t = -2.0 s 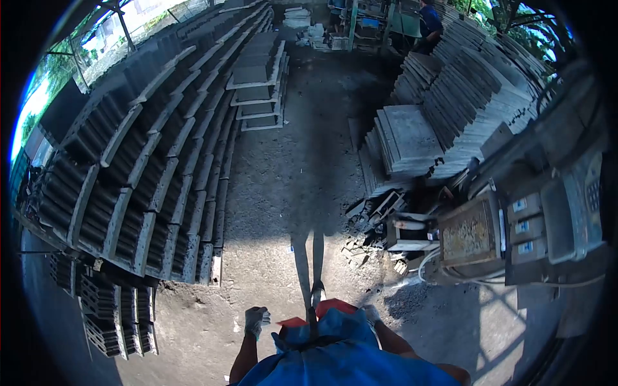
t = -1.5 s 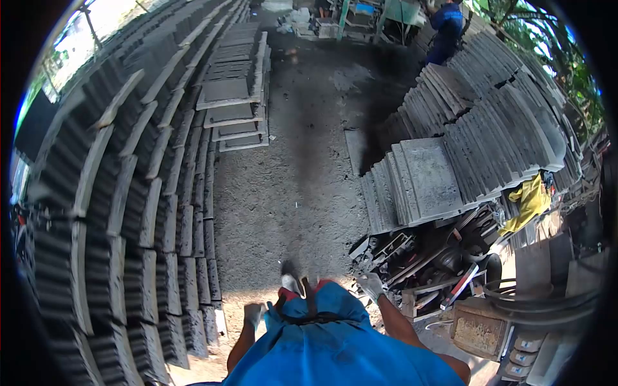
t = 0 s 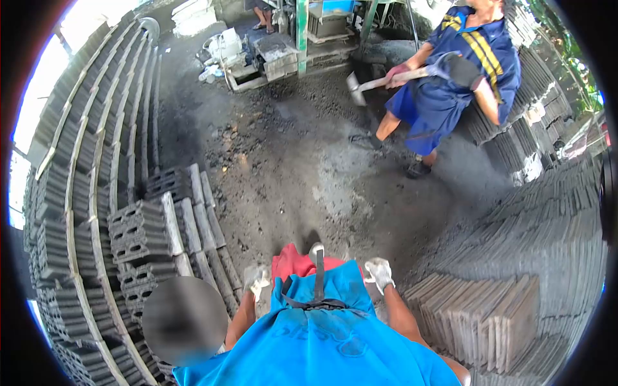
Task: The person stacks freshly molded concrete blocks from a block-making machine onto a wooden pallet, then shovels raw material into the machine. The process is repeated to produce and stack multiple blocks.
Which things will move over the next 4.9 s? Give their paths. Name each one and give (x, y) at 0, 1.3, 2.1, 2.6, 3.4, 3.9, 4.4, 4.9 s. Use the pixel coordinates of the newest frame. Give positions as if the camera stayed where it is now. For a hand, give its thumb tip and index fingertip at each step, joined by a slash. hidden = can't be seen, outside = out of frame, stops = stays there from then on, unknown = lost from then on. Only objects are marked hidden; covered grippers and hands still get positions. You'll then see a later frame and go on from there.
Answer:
wooden board with three hollow concrete blocks: (327, 27) (327, 27) (327, 27) (327, 27) (336, 33) (358, 41) (373, 45) (406, 72)
left hand: (262, 266)/(263, 267) (328, 104)/(328, 106) (338, 53)/(337, 54) (318, 27)/(317, 31) (313, 36)/(313, 39) (343, 50)/(346, 53) (371, 54)/(374, 59) (439, 92)/(439, 92)
right hand: (366, 266)/(366, 265) (401, 137)/(401, 139) (393, 69)/(393, 71) (362, 30)/(364, 33) (352, 27)/(352, 28) (369, 34)/(368, 36) (366, 32)/(365, 35) (369, 52)/(367, 57)

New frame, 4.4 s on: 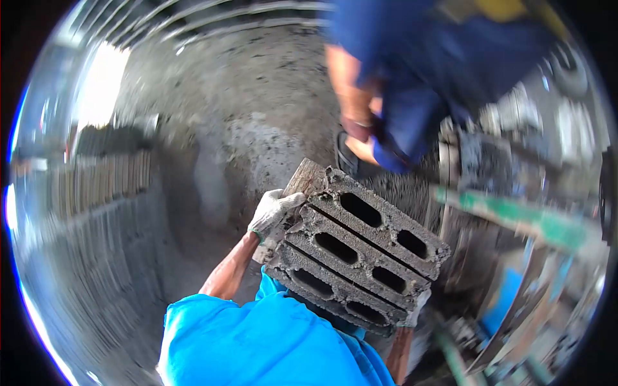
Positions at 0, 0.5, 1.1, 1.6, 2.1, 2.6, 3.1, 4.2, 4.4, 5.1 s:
wooden board with three hollow concrete blocks: (353, 251) (170, 196) (103, 119) (78, 93) (80, 71) (71, 74) (66, 85) (52, 135) (50, 145) (47, 179)
left hand: (303, 197)/(299, 201) (137, 206)/(143, 215) (88, 151)/(92, 155) (68, 120)/(71, 123) (70, 94)/(72, 95) (63, 91)/(65, 92) (61, 100)/(63, 101) (50, 144)/(51, 144) (49, 155)/(50, 154) (47, 187)/(48, 186)
right hand: (419, 287)/(415, 281) (277, 163)/(277, 160) (149, 70)/(155, 71) (105, 59)/(108, 59) (99, 48)/(102, 46) (85, 54)/(87, 54) (76, 67)/(78, 67) (57, 124)/(57, 125) (55, 135)/(55, 136) (50, 171)/(51, 171)

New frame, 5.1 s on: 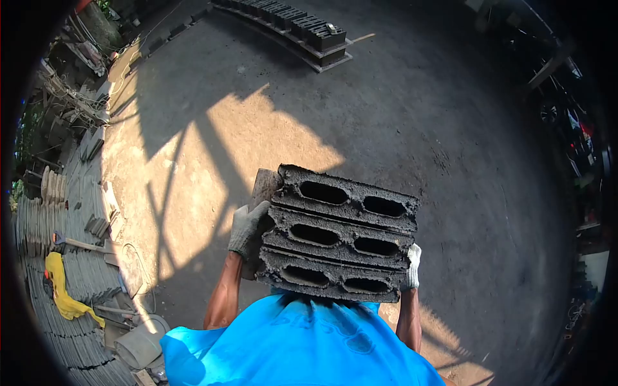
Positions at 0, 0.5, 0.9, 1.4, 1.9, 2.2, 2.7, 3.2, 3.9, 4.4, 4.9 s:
wooden board with three hollow concrete blocks: (337, 234) (373, 74) (374, 35) (374, 21) (362, 44) (357, 55) (353, 66) stops
small wooden hand float: (331, 28) (331, 28) (331, 28) (331, 28) (331, 28) (331, 28) (331, 28) (331, 28) (331, 28) (337, 23) (336, 48)
left hand: (267, 202)/(266, 210) (329, 41)/(329, 49) (340, 4)/(340, 9) (346, 9)/(348, 13) (338, 40)/(338, 42) (333, 51)/(335, 53) (331, 61)/(333, 63) (332, 62)/(332, 66) (325, 48)/(325, 51) (324, 41)/(323, 44) (327, 45)/(325, 46)
right hand: (403, 241)/(397, 242) (416, 75)/(412, 77) (408, 43)/(405, 44) (392, 14)/(392, 16) (373, 31)/(374, 33) (368, 42)/(368, 45) (366, 55)/(365, 57) (361, 54)/(362, 56) (347, 21)/(348, 22) (334, 17)/(338, 17) (339, 46)/(341, 45)

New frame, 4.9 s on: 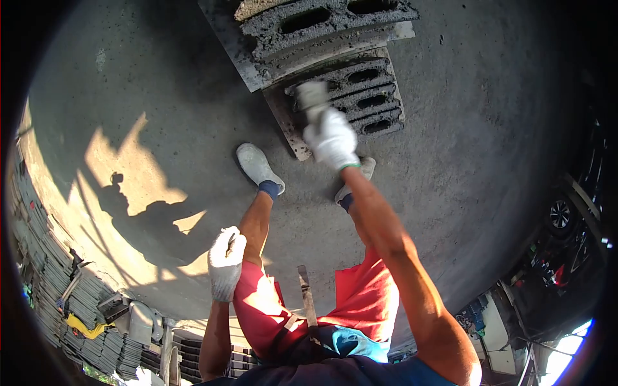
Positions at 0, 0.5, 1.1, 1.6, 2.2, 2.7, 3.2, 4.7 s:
small wooden hand float: (314, 102) (422, 110) (363, 113) outside hidden hidden hidden hidden
left hand: (242, 241)/(238, 234) (241, 240)/(237, 233) (249, 318)/(249, 315) (338, 369)/(342, 367) outside (289, 380)/(291, 378) (244, 384)/(245, 383) (207, 371)/(207, 371)
right hand: (319, 130)/(330, 121) (411, 107)/(425, 111) (387, 85)/(405, 98) (365, 379)/(373, 377) (285, 384)/outside outside/(239, 385) (243, 371)/(242, 371) (192, 370)/(192, 369)

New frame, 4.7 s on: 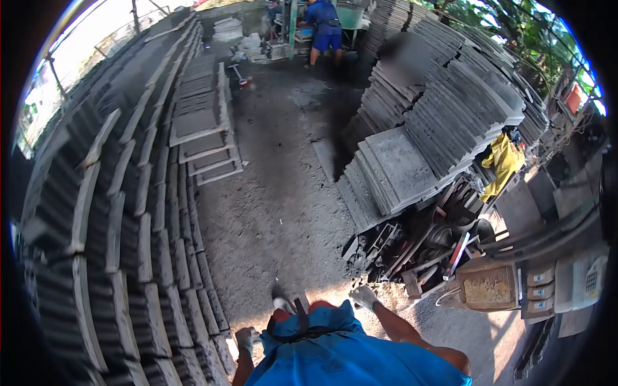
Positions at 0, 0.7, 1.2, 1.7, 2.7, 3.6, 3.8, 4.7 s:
shovel with blue D-grip: (238, 74) (238, 74) (238, 74) (238, 74) (238, 74) (238, 74) (243, 77) (272, 45)
left hand: (251, 326)/(254, 328) (243, 150)/(243, 152) (250, 88)/(250, 90) (257, 72)/(256, 75) (259, 45)/(259, 46) (247, 66)/(248, 66) (248, 71)/(249, 70) (267, 38)/(268, 39)
right hand: (348, 296)/(353, 299) (309, 134)/(311, 136) (307, 121)/(309, 123) (302, 69)/(304, 70) (291, 41)/(292, 42) (245, 65)/(246, 65) (245, 72)/(245, 72) (279, 30)/(280, 30)

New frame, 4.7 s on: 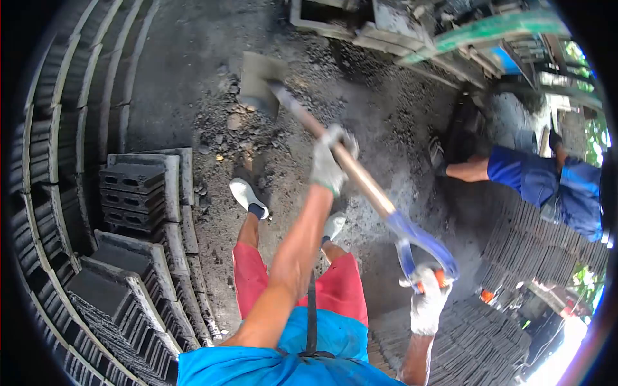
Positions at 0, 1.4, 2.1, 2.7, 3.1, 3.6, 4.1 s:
shovel with blue D-grip: (348, 166) (289, 177) (265, 198) (335, 211) (395, 231) (458, 199) (424, 160)
left hand: (340, 133)/(346, 138) (291, 156)/(290, 161) (267, 177)/(268, 183) (336, 209)/(332, 213) (382, 245)/(379, 245) (437, 190)/(434, 191) (390, 165)/(387, 168)
right hand: (417, 273)/(420, 270) (337, 247)/(338, 244) (309, 267)/(312, 265) (365, 287)/(368, 286) (392, 317)/(395, 317) (451, 250)/(451, 251) (438, 233)/(440, 230)

